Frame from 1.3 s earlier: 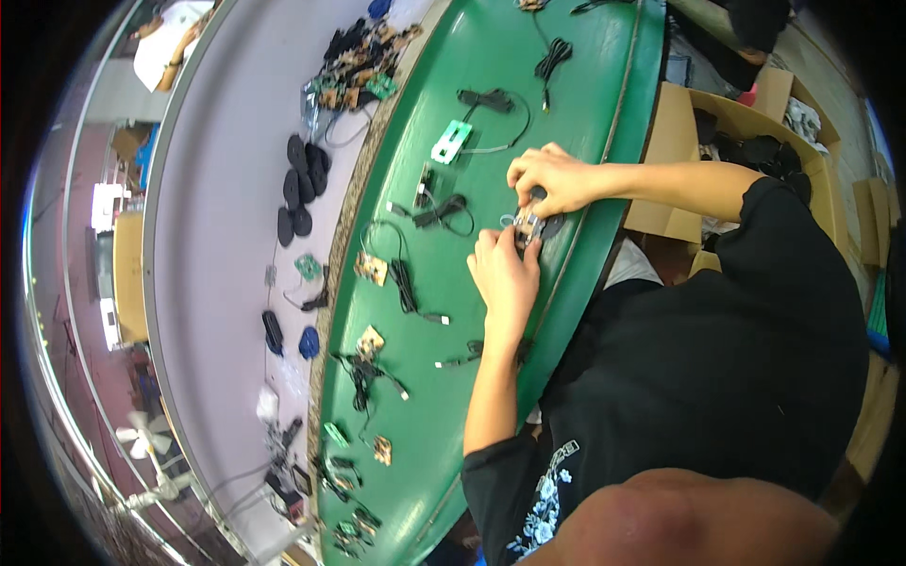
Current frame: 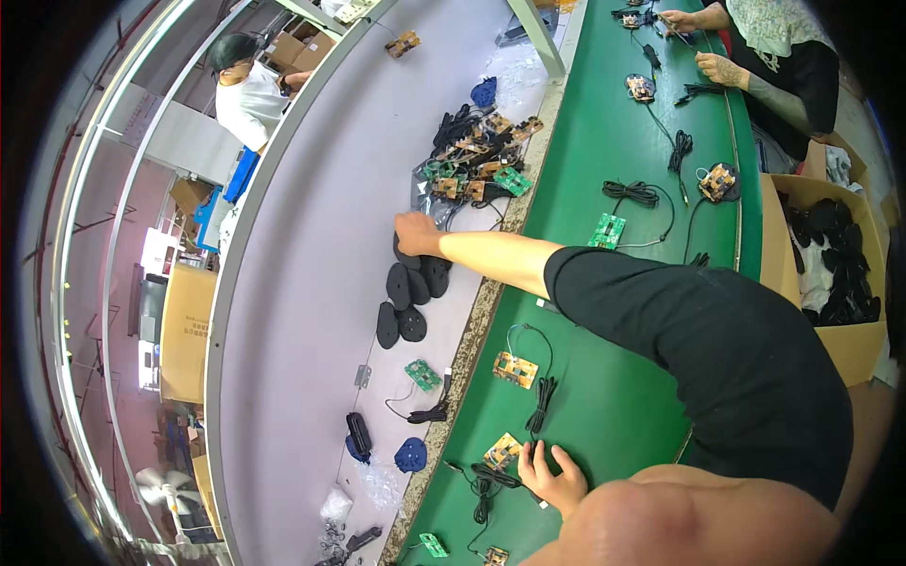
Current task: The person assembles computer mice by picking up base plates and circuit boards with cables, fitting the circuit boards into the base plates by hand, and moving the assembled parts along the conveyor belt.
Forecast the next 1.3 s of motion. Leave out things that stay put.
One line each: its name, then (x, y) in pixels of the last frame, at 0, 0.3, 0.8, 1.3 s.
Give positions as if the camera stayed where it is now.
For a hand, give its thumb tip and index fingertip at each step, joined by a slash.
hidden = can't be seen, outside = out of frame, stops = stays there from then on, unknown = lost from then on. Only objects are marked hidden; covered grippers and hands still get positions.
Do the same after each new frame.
black oval mouse base plate: (406, 249) (373, 268) (589, 426) (603, 448)
left hand: (556, 448)/(539, 443) (538, 444)/(518, 438) (625, 429)/(605, 416) (644, 427)/(619, 420)
right hand: (396, 242)/(395, 224) (376, 269)/(374, 256) (491, 419)/(481, 417) (376, 446)/(374, 444)

